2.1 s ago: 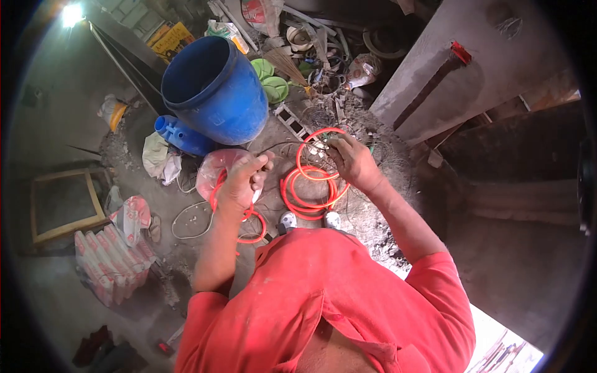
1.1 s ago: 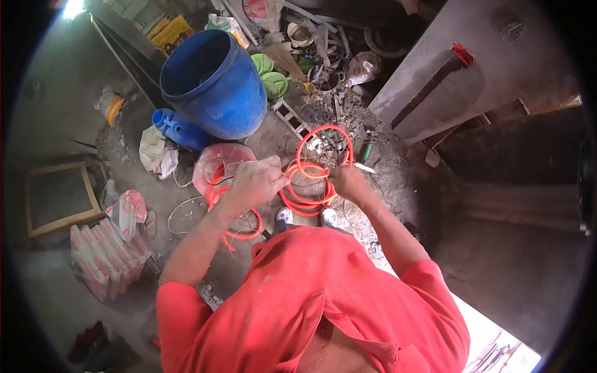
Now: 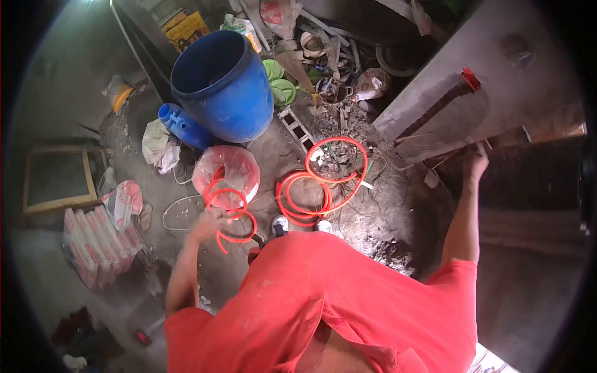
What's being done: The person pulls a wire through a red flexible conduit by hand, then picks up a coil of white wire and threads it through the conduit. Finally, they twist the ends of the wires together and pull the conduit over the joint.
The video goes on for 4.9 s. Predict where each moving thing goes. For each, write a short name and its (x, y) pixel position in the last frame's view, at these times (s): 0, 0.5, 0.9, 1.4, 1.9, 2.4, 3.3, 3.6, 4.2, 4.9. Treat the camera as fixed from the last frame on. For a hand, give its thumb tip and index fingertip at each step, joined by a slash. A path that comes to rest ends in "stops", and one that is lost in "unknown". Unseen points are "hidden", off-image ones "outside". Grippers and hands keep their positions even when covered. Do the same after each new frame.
thin brown wire: (359, 182) (266, 128) (281, 150) (245, 158) (270, 125) (247, 163) (267, 154) (265, 136) (176, 225) (197, 242)
left hand: (230, 218)/(229, 213) (237, 158)/(231, 152) (164, 214)/(162, 214) (229, 163)/(224, 162) (216, 188)/(220, 178) (216, 176)/(222, 171) (163, 213)/(167, 213) (160, 214)/(164, 215) (167, 234)/(175, 236) (170, 280)/(168, 280)
right hand: (466, 141)/(467, 137) (319, 122)/(318, 118) (503, 83)/(502, 74) (265, 162)/(259, 130) (364, 93)/(364, 94) (336, 132)/(337, 105) (443, 73)/(443, 73) (437, 71)/(437, 69) (192, 206)/(183, 200) (245, 212)/(246, 209)

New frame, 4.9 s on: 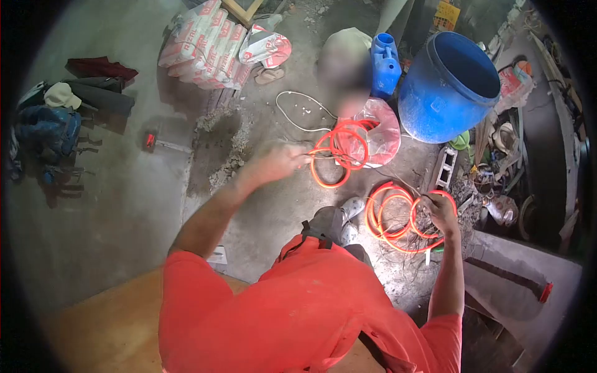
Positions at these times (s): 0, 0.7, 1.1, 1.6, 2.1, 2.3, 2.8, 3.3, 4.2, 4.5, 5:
thin brown wire: (373, 170) (284, 120) (219, 129) (229, 99) (252, 93) (260, 72) hidden hidden hidden hidden hidden
left hand: (310, 162)/(301, 157) (252, 144)/(253, 138) (206, 98)/(216, 96) (222, 85)/(226, 79) (242, 68)/(246, 71) (250, 56)/(252, 59) (210, 56)/(212, 61) (237, 23)/(238, 25) outside outside outside
right hand: (423, 199)/(421, 196) (280, 131)/(283, 140) (228, 156)/(237, 166) (235, 111)/(235, 116) (263, 103)/(269, 111) (271, 80)/(275, 86) (319, 79)/(328, 83) (332, 47)/(333, 48) outside/(339, 1) outside outside

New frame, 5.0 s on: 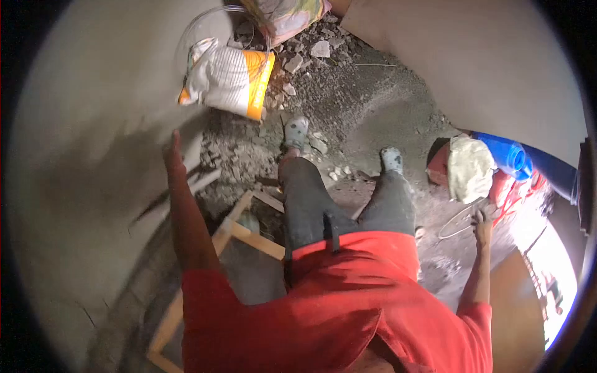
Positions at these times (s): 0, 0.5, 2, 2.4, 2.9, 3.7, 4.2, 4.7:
coil of silvery white wire: (216, 45) (219, 42) (451, 293) (467, 300) (503, 296) (519, 297) (503, 305) (515, 302)
left hand: (179, 132)/(172, 141) (200, 44)/(210, 44) (456, 316)/(456, 311) (481, 312)/(480, 308) (504, 318)/(503, 311) (513, 287)/(513, 281) (495, 283)/(492, 283) (513, 310)/(514, 302)
right hand: (475, 210)/(474, 207) (394, 268)/(395, 269) (440, 316)/(441, 310) (452, 322)/(453, 317) (487, 314)/(487, 309) (492, 334)/(491, 334) (511, 323)/(510, 323) (519, 310)/(515, 311)

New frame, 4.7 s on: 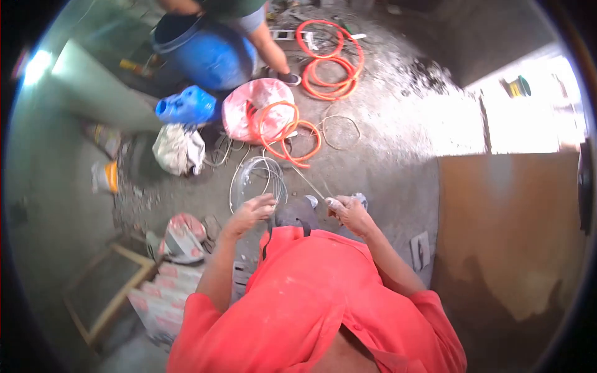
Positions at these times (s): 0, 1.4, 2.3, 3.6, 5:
coil of silvery white wire: (260, 189) (240, 301) (272, 303) (251, 307) (322, 209)
left hand: (268, 206)/(269, 194) (268, 301)/(272, 294) (305, 302)/(304, 290) (317, 294)/(318, 284) (390, 181)/(391, 181)
right hand: (329, 199)/(332, 213) (289, 293)/(282, 288) (317, 302)/(308, 294) (314, 291)/(312, 284) (390, 170)/(384, 173)

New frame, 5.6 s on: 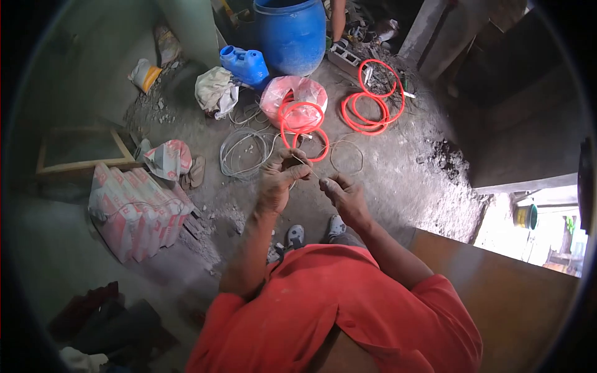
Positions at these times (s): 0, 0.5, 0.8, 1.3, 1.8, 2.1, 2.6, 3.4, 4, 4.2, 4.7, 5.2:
coil of silvery white wire: (247, 154) (210, 177) (214, 180) (250, 160) (290, 137) (295, 124) (276, 97) (289, 86) (267, 127) (271, 123) (303, 75) (266, 116)
red flexible conduit: (372, 99) (372, 99) (372, 99) (372, 99) (372, 99) (372, 99) (372, 99) (372, 99) (370, 105) (362, 101) (367, 67) (358, 101)
left hand: (305, 164)/(303, 152) (262, 186)/(260, 170) (253, 184)/(259, 178) (290, 180)/(295, 173) (321, 162)/(328, 164) (320, 148)/(323, 153) (317, 100)/(322, 105) (296, 102)/(294, 109) (304, 159)/(304, 170) (299, 153)/(300, 164) (295, 78)/(299, 84) (201, 128)/(203, 131)
right hand: (322, 181)/(321, 184) (287, 197)/(290, 207) (282, 203)/(286, 206) (308, 199)/(312, 203) (335, 184)/(339, 190) (334, 170)/(334, 177) (328, 116)/(326, 122) (345, 103)/(346, 107) (340, 119)/(346, 118) (331, 122)/(332, 125) (331, 98)/(331, 107) (422, 85)/(422, 83)

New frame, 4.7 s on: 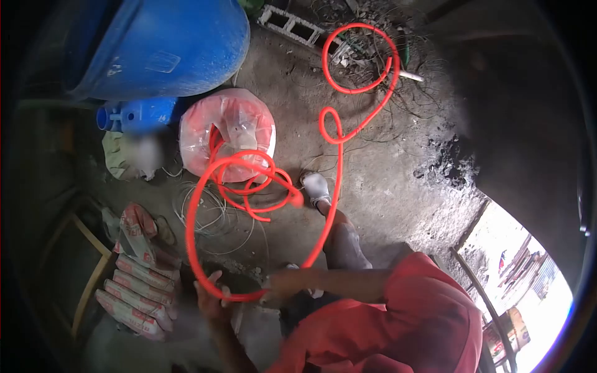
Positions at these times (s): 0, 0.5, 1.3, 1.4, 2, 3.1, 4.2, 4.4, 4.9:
coil of silvery white wire: (205, 211) (197, 271) (226, 320) (233, 325) outside (206, 303) outside (228, 372) (192, 366)
red flexible conduit: (334, 200) (306, 333) (371, 367) outside (357, 368) outside (324, 371) (321, 350) (318, 361)
left hand: (199, 286)/(211, 273) (158, 320)/(160, 317) (164, 348)/(168, 348) (166, 355)/(171, 355) outside (139, 333)/(144, 335) outside outside/(291, 368) (221, 369)/(215, 369)
right hand: (268, 299)/(272, 289) (426, 321)/(425, 324) (460, 353)/(462, 350) (470, 351)/(472, 349) (371, 361)/(347, 359) outside outside/(330, 368) outside outside

